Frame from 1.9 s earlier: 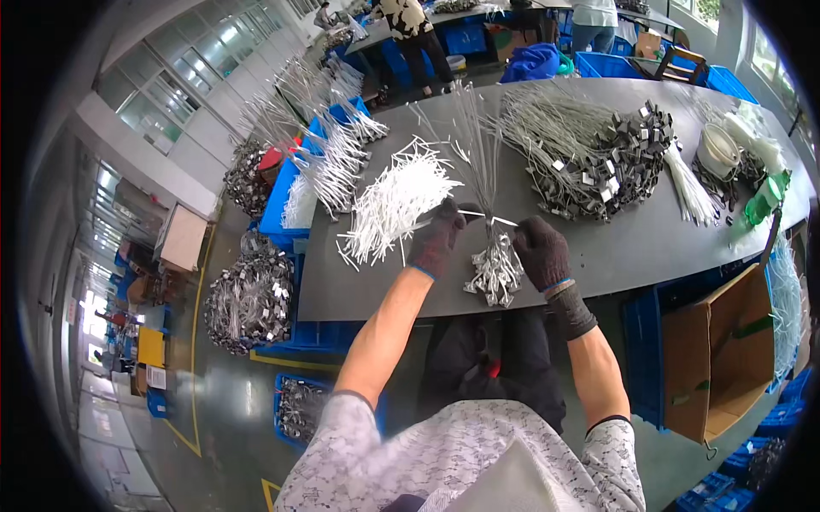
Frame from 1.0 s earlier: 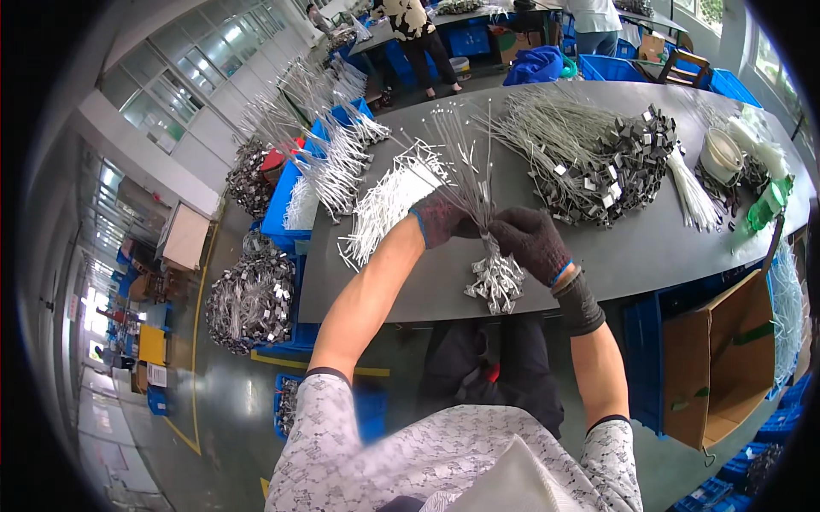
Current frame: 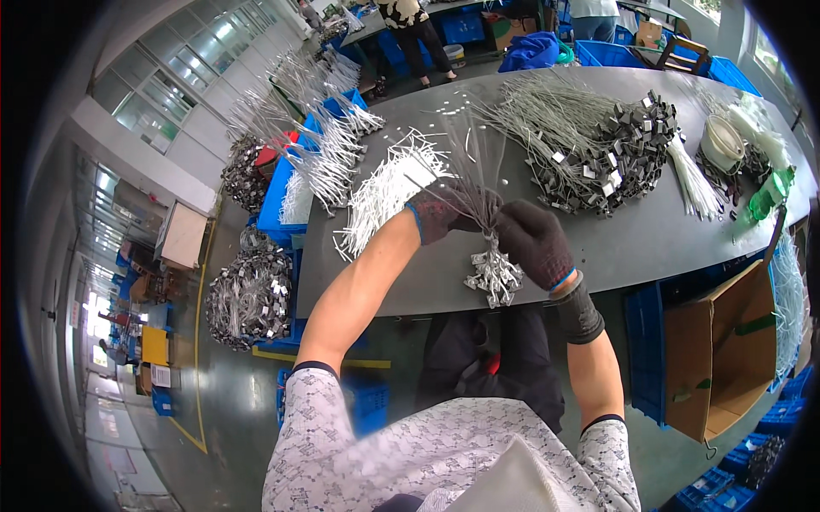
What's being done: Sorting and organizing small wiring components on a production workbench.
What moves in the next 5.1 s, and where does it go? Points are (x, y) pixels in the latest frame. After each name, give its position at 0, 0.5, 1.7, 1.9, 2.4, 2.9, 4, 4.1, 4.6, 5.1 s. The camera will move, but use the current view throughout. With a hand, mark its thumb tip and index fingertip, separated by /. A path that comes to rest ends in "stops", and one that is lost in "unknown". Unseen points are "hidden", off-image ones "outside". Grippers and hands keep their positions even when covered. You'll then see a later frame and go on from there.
bundle of white-sleeved wires: (488, 225) (485, 227) (399, 204) (313, 237) (202, 353) (218, 410) (329, 94) (331, 80) (336, 98) (341, 96)
left hand: (493, 206)/(500, 206) (496, 213)/(496, 206) (393, 150)/(421, 168) (268, 138)/(297, 162) (91, 302)/(102, 317) (115, 452)/(140, 480) (310, 64)/(330, 72) (319, 60)/(335, 69) (348, 107)/(334, 110) (437, 146)/(414, 145)
right hand: (503, 217)/(500, 221) (504, 229)/(491, 214) (590, 305)/(589, 299) (599, 353)/(594, 355) (586, 359)/(581, 357) (583, 358)/(579, 355) (519, 224)/(520, 217) (518, 226)/(521, 220) (514, 226)/(518, 220) (511, 227)/(514, 218)

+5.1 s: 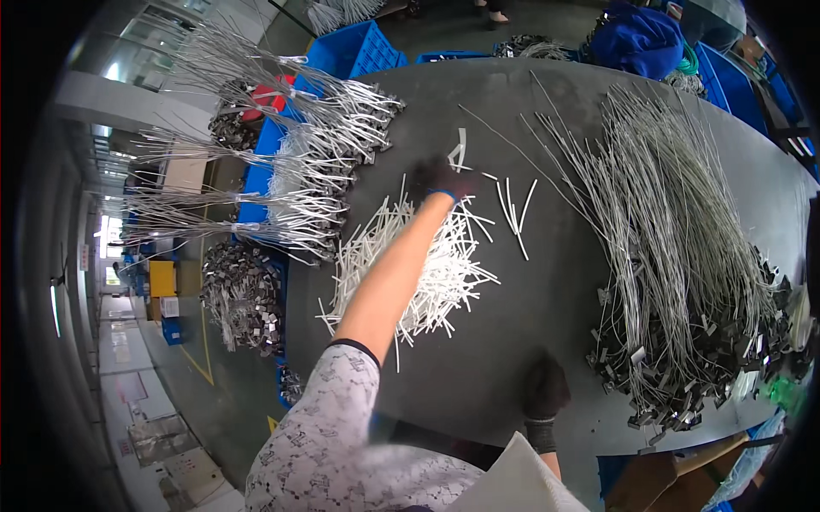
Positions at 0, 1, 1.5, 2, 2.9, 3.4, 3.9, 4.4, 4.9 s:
handful of loose white sleeves: (516, 215) (516, 215) (516, 215) (581, 276) (490, 267) (444, 287) hidden hidden hidden
left hand: (481, 176)/(446, 159) (540, 201)/(522, 192) (538, 192)/(523, 182) (575, 272)/(581, 263) (507, 268)/(505, 251) (452, 337)/(454, 325) (464, 388)/(450, 380) (449, 360)/(446, 353) (471, 351)/(463, 345)
right hand: (541, 369)/(550, 358) (539, 369)/(548, 360) (538, 367)/(544, 359) (543, 367)/(551, 359) (550, 355)/(558, 348) (552, 354)/(559, 345) (535, 352)/(541, 342) (511, 418)/(517, 403) (566, 491)/(568, 484)

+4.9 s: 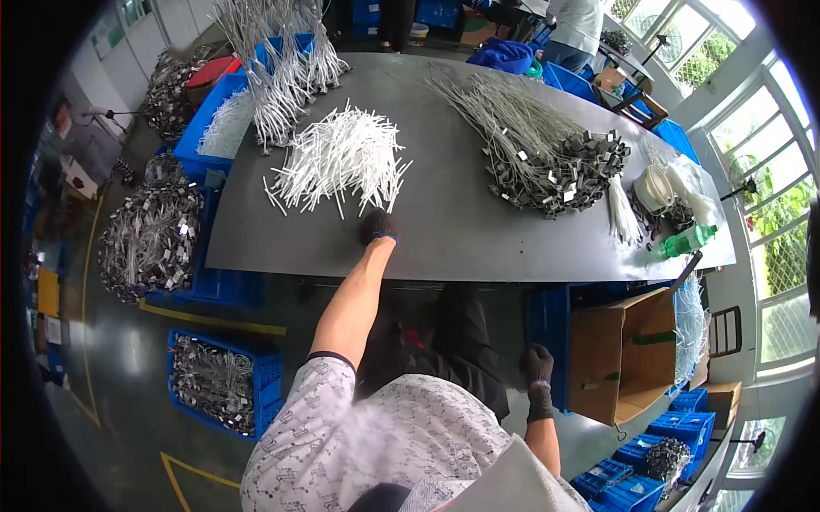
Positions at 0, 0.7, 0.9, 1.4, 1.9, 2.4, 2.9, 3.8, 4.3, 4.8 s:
wire with metal terminal: hidden hidden hidden (537, 209) (561, 259) (518, 333) (503, 268) (513, 246) (489, 231) (488, 185)
short white sleeve: hidden hidden hidden hidden (374, 215) (423, 228) (447, 170) (481, 213) (472, 214) (507, 270)
left hand: (392, 217)/(382, 220) (396, 221)/(385, 217) (378, 224)/(371, 223) (375, 225)/(369, 230) (378, 227)/(374, 222) (424, 248)/(425, 248) (468, 183)/(470, 186) (486, 210)/(491, 211) (460, 185)/(469, 186) (505, 271)/(499, 276)
right hand: (529, 346)/(526, 342) (540, 214)/(548, 211) (531, 220)/(535, 215) (533, 219)/(531, 222) (541, 311)/(542, 313) (505, 415)/(505, 416) (503, 351)/(502, 351) (498, 326)/(494, 321) (500, 339)/(499, 335) (492, 296)/(507, 266)

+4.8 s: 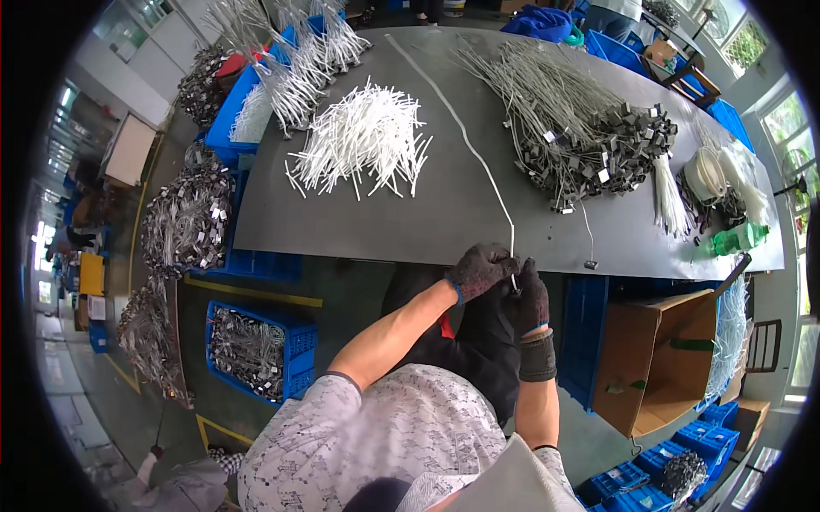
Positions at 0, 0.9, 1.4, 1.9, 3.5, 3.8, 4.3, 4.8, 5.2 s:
wire with metal terminal: (486, 169) (455, 129) stops
wire with metal terminal: (589, 230) (586, 227) (555, 323) (512, 258) (461, 138) stops
wire with metal terminal: hidden hidden hidden hidden (563, 208) (564, 235) (545, 282) (518, 278) (517, 179)
short white sleeve: (512, 266) (452, 183) stops
short white sleeve: hidden hidden (431, 194) (455, 149) (480, 177) stops
short white sleeve: hidden hidden hidden hidden hidden hidden (490, 198) (478, 159) (527, 236)
left hand: (520, 263)/(517, 267) (414, 192)/(408, 189) (432, 207)/(432, 209) (476, 167)/(480, 171) (412, 194)/(411, 195) (415, 201)/(413, 203) (504, 216)/(504, 216) (484, 180)/(487, 186) (531, 239)/(523, 244)
right hand: (508, 288)/(527, 257) (577, 262)/(574, 267) (531, 418)/(532, 414) (527, 349)/(528, 347) (552, 236)/(556, 241) (552, 301)/(551, 299) (521, 384)/(521, 380) (518, 364)/(518, 361) (524, 291)/(528, 278)

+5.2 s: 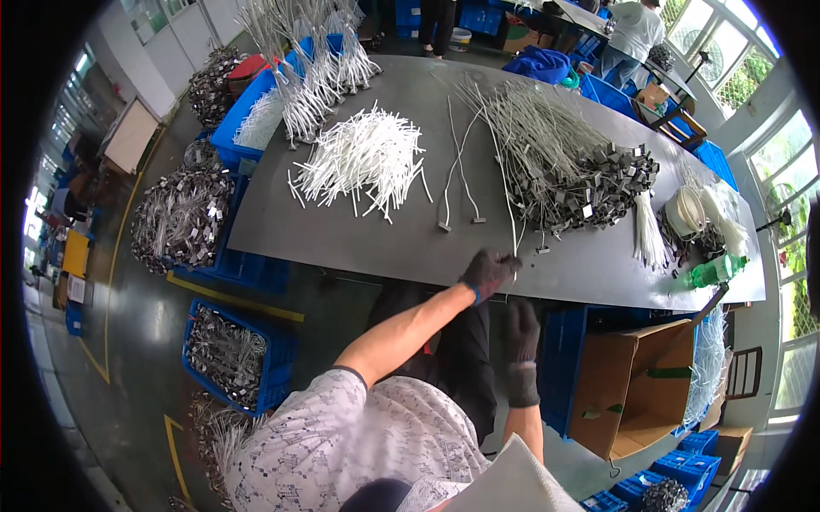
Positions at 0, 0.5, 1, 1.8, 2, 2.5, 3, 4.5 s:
wire with metal terminal: (510, 207) (477, 169) (458, 185) stops
wire with metal terminal: (523, 230) (523, 230) (531, 245) (498, 276) (495, 273) (502, 214) (500, 191) (478, 177)
short white sleeve: (515, 260) (483, 224) (454, 224) stops
short white sleeve: (425, 186) (425, 186) (436, 189) (455, 196) (443, 172) (519, 287) (497, 268) (473, 221)
left hand: (518, 264)/(511, 269) (487, 241)/(486, 250) (431, 194)/(426, 194) (483, 215)/(485, 216) (466, 189)/(469, 194) (520, 298)/(515, 298) (495, 288)/(496, 286) (393, 226)/(393, 231)
right hand: (508, 312)/(513, 301) (501, 248)/(508, 245) (522, 280)/(523, 282) (505, 370)/(505, 367) (506, 381)/(506, 380) (519, 309)/(525, 297) (494, 286)/(496, 275) (496, 426)/(495, 424)

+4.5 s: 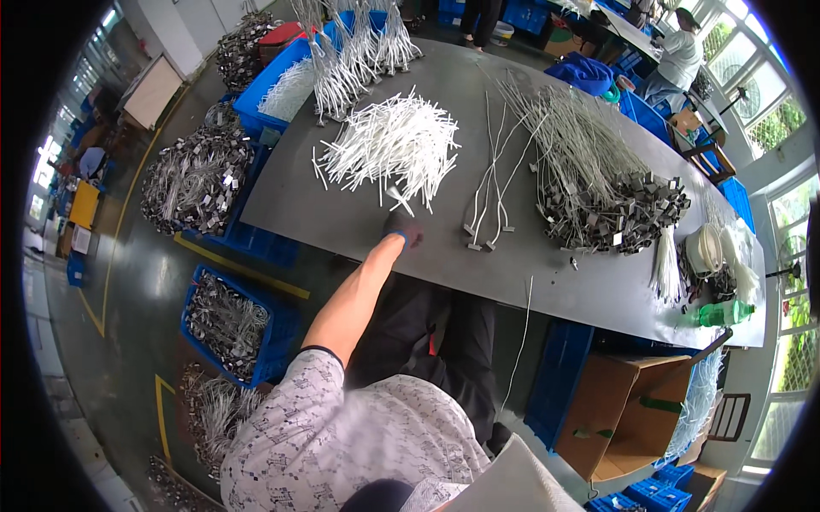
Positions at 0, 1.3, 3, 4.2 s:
wire with metal terminal: (524, 337) (517, 316) (495, 181) hidden
wire with metal terminal: hidden hidden (590, 266) (565, 268)
short white sleeve: (401, 202) (518, 246) (482, 224) hidden
left hand: (418, 221)/(416, 226) (528, 270)/(524, 277) (361, 234)/(355, 231) (355, 323)/(354, 324)
right hand: (488, 433)/(487, 430) (505, 401)/(503, 399) (575, 294)/(570, 296) (522, 350)/(524, 339)

